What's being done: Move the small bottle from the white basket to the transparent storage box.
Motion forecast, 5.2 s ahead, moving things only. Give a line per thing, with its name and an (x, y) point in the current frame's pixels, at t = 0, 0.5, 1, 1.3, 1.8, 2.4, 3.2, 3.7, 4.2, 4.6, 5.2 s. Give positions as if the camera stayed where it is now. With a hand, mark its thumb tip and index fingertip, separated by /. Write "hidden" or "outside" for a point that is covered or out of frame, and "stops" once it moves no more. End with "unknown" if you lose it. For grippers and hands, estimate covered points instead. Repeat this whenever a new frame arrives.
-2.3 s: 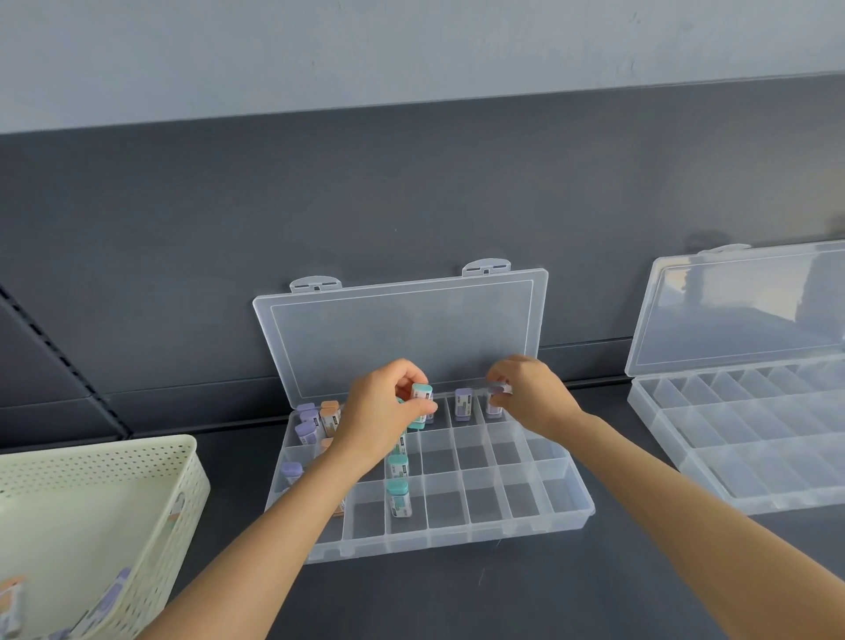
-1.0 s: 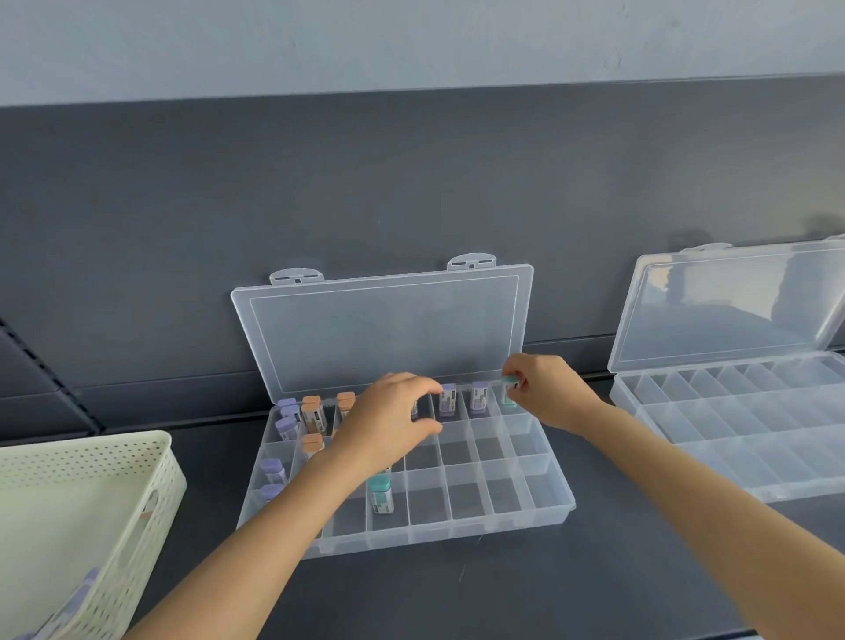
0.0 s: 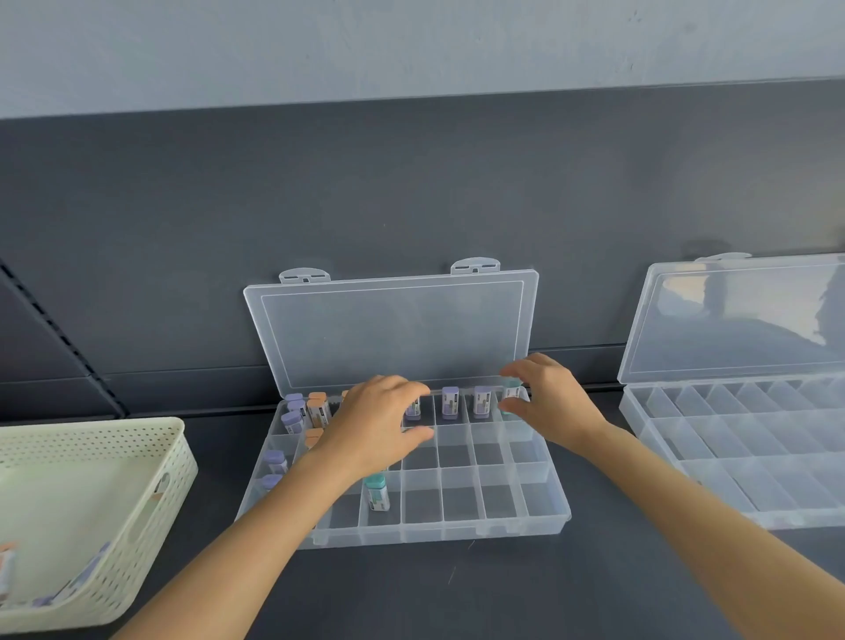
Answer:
small purple-capped bottle: hidden hidden hidden hidden hidden outside outside (2, 453) (166, 427) (337, 400) (414, 428)
small teal-capped bottle: hidden hidden hidden hidden hidden (22, 541) (41, 487) (87, 436) (249, 440) (423, 419) (457, 430)
left hand: (435, 420)/(431, 378) (403, 429)/(395, 383) (255, 435)/(256, 380) (110, 457)/(123, 407) outside/(13, 469) outside (3, 503)/outside (59, 444)/(58, 447) (202, 417)/(204, 421) (357, 388)/(359, 400) (421, 410)/(421, 409)
right hand: (498, 400)/(501, 370) (457, 423)/(453, 369) (313, 434)/(317, 387) (174, 452)/(187, 402) outside/(37, 489) (28, 540)/(49, 517) (40, 488)/(60, 482) (101, 431)/(108, 435) (266, 432)/(263, 436) (431, 413)/(432, 408) (463, 415)/(461, 415)

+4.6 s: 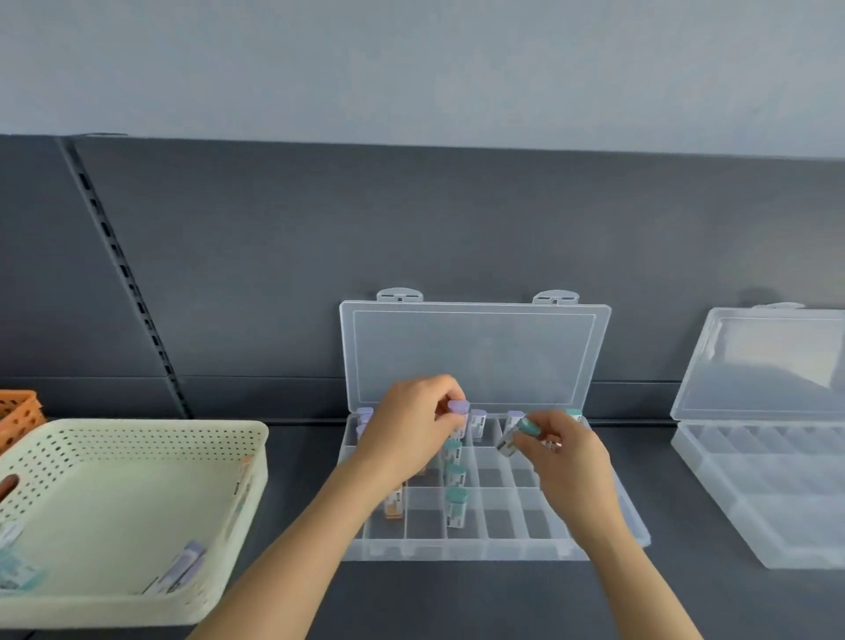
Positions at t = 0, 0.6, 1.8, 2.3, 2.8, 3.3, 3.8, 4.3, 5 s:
small purple-capped bottle: (456, 409) (493, 446) (490, 458) stops
small teal-capped bottle: (518, 435) (533, 452) (523, 455) stops
left hand: (456, 401)/(458, 413) (499, 429)/(496, 430) (497, 436)/(495, 434) (500, 434)/(496, 431) (495, 438)/(492, 418) (443, 443)/(455, 422) (400, 456)/(415, 434) (334, 452)/(349, 421) (111, 516)/(139, 475)
right hand: (519, 432)/(520, 427) (537, 438)/(534, 438) (559, 435)/(543, 435) (558, 444)/(555, 434) (560, 452)/(545, 427) (508, 462)/(493, 438) (463, 484)/(452, 474) (403, 470)/(396, 441) (172, 528)/(159, 490)

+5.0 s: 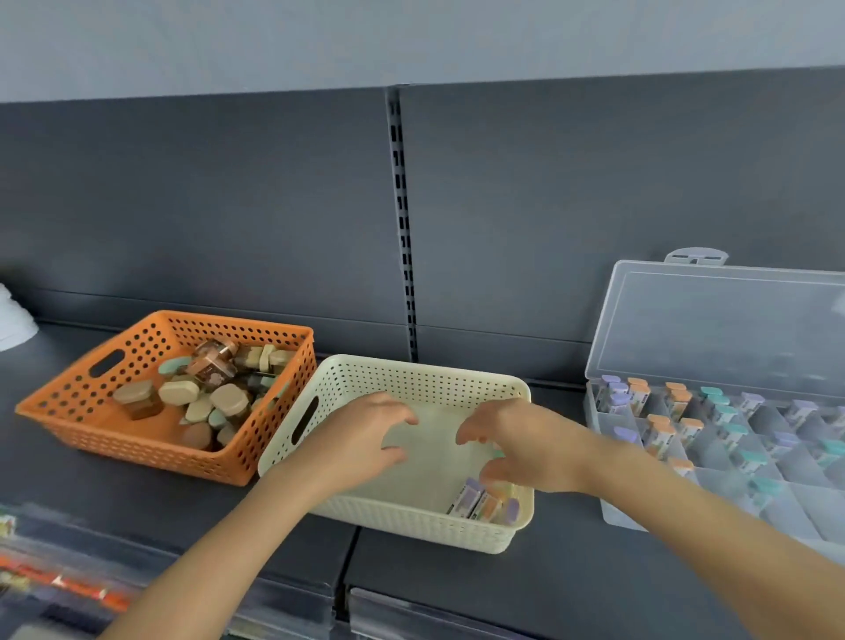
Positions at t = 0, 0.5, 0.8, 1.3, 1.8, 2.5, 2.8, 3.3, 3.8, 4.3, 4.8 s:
small orange-capped bottle: (490, 505) (460, 475) (445, 459) (438, 440) (443, 430) (648, 385) (737, 423) (800, 455) (721, 485) (713, 478) (713, 478)
small purple-capped bottle: hidden hidden (437, 456) (435, 434) (442, 402) (671, 407) (798, 441) outside (737, 461) (762, 447) outside
small orange-capped bottle: hidden (313, 485) (313, 485) (338, 470) (372, 440) (552, 359) (639, 388) (679, 431) (668, 431) (680, 435) (711, 447)
small teal-capped bottle: hidden hidden hidden hidden (371, 433) (555, 348) hidden hidden hidden hidden hidden
left hand: (411, 446)/(422, 414) (352, 452)/(371, 414) (335, 471)/(371, 437) (320, 472)/(340, 465) (379, 452)/(380, 436) (561, 375)/(563, 358) (646, 399)/(641, 384) (686, 430)/(673, 408) (671, 430)/(662, 410) (686, 434)/(674, 412) (717, 449)/(699, 424)
right hand: (473, 466)/(448, 430) (490, 511)/(438, 484) (453, 467)/(448, 449) (440, 452)/(445, 441) (428, 413)/(429, 415) (648, 368)/(652, 380) (750, 411)/(755, 417) (801, 433)/(815, 430) (715, 453)/(702, 449) (732, 447)/(724, 433) outside

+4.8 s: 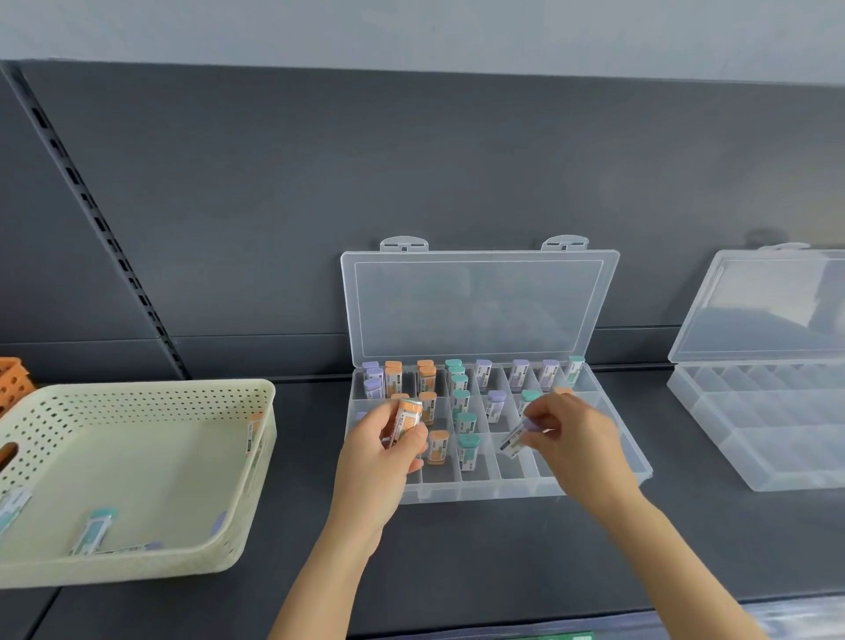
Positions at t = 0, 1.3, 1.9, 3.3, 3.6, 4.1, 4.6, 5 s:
small orange-capped bottle: (407, 420) (525, 413) (599, 391) (606, 400) (602, 404) (604, 410) (598, 405) (594, 401)
small teal-capped bottle: hidden (519, 419) (548, 392) (556, 423) (545, 441) stops
left hand: (420, 419)/(414, 399) (549, 432)/(533, 402) (552, 387)/(560, 369) (563, 422)/(563, 414) (556, 429)/(548, 416) (558, 429)/(550, 411) (542, 414)/(526, 363) (427, 400)/(424, 344)
right hand: (530, 435)/(528, 428) (532, 404)/(540, 402) (620, 382)/(614, 377) (591, 391)/(582, 372) (586, 401)/(577, 382) (585, 405)/(574, 391) (559, 397)/(552, 373) (454, 395)/(449, 357)

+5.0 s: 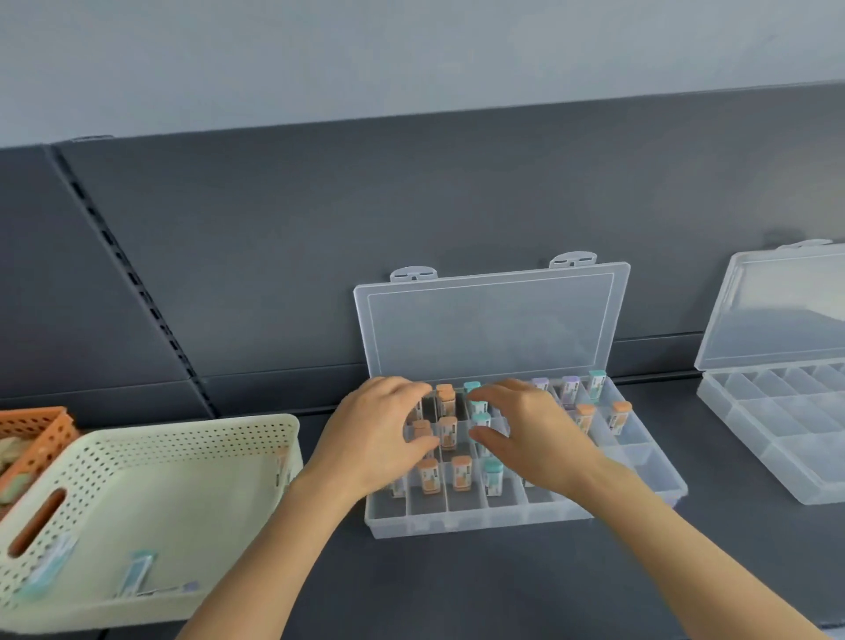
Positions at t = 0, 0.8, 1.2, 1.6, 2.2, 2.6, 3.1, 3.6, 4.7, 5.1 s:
small teal-capped bottle: (136, 573) (136, 573) (136, 573) (132, 573) (162, 546) hidden hidden hidden (238, 452) (394, 450)
small purple-capped bottle: (172, 589) (172, 589) (172, 589) (172, 589) (172, 589) (190, 562) (168, 533) (164, 502) (247, 407) (400, 406)
small purple-capped bottle: hidden (258, 568) (258, 568) (258, 568) (258, 568) (258, 568) (258, 568) (262, 570) (303, 426) (468, 422)
left hand: (443, 426)/(437, 370) (208, 494)/(220, 439) (141, 557)/(181, 495) (130, 593)/(145, 551) (159, 584)/(204, 537) (183, 563)/(218, 536) (170, 531)/(160, 530) (167, 509)/(175, 500) (259, 409)/(264, 409) (410, 396)/(418, 402)
right hand: (470, 419)/(462, 381) (283, 457)/(274, 429) (247, 470)/(236, 449) (233, 473)/(226, 450) (229, 468)/(226, 446) (222, 462)/(220, 443) (209, 517)/(212, 500) (256, 544)/(253, 541) (315, 423)/(310, 409) (478, 419)/(473, 400)

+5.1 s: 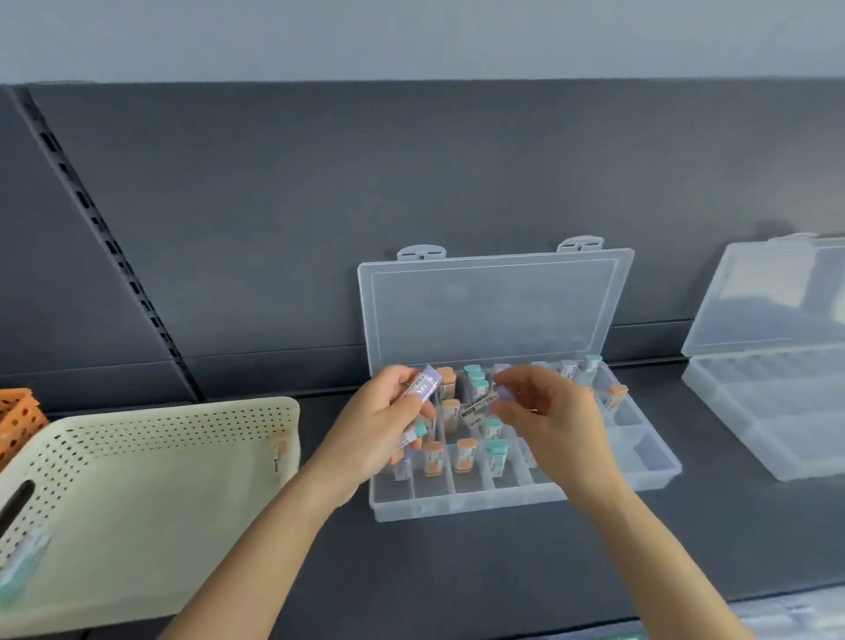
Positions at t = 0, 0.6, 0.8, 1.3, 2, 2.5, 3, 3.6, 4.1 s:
small teal-capped bottle: (412, 433) (516, 436) (523, 438) (525, 442) (562, 449) (554, 441) (559, 443) (605, 422) (661, 426)
small purple-capped bottle: (419, 388) (525, 396) (528, 400) (530, 404) (568, 408) (619, 405) (610, 444) (615, 444) (620, 444)
small purple-capped bottle: (486, 404) (609, 398) (591, 409) (587, 414) hidden hidden (606, 414) stops
left hand: (428, 378)/(435, 384) (520, 389)/(524, 389) (525, 393)/(522, 391) (525, 399)/(523, 395) (579, 399)/(571, 401) (548, 402)/(567, 402) (566, 422)/(569, 412) (614, 420)/(620, 409) (631, 439)/(625, 393)
right hand: (495, 401)/(492, 382) (619, 393)/(607, 390) (605, 403)/(589, 399) (598, 409)/(583, 409) (584, 403)/(578, 391) (636, 392)/(632, 390) (616, 426)/(607, 430) (609, 443)/(603, 417) (661, 427)/(659, 419)

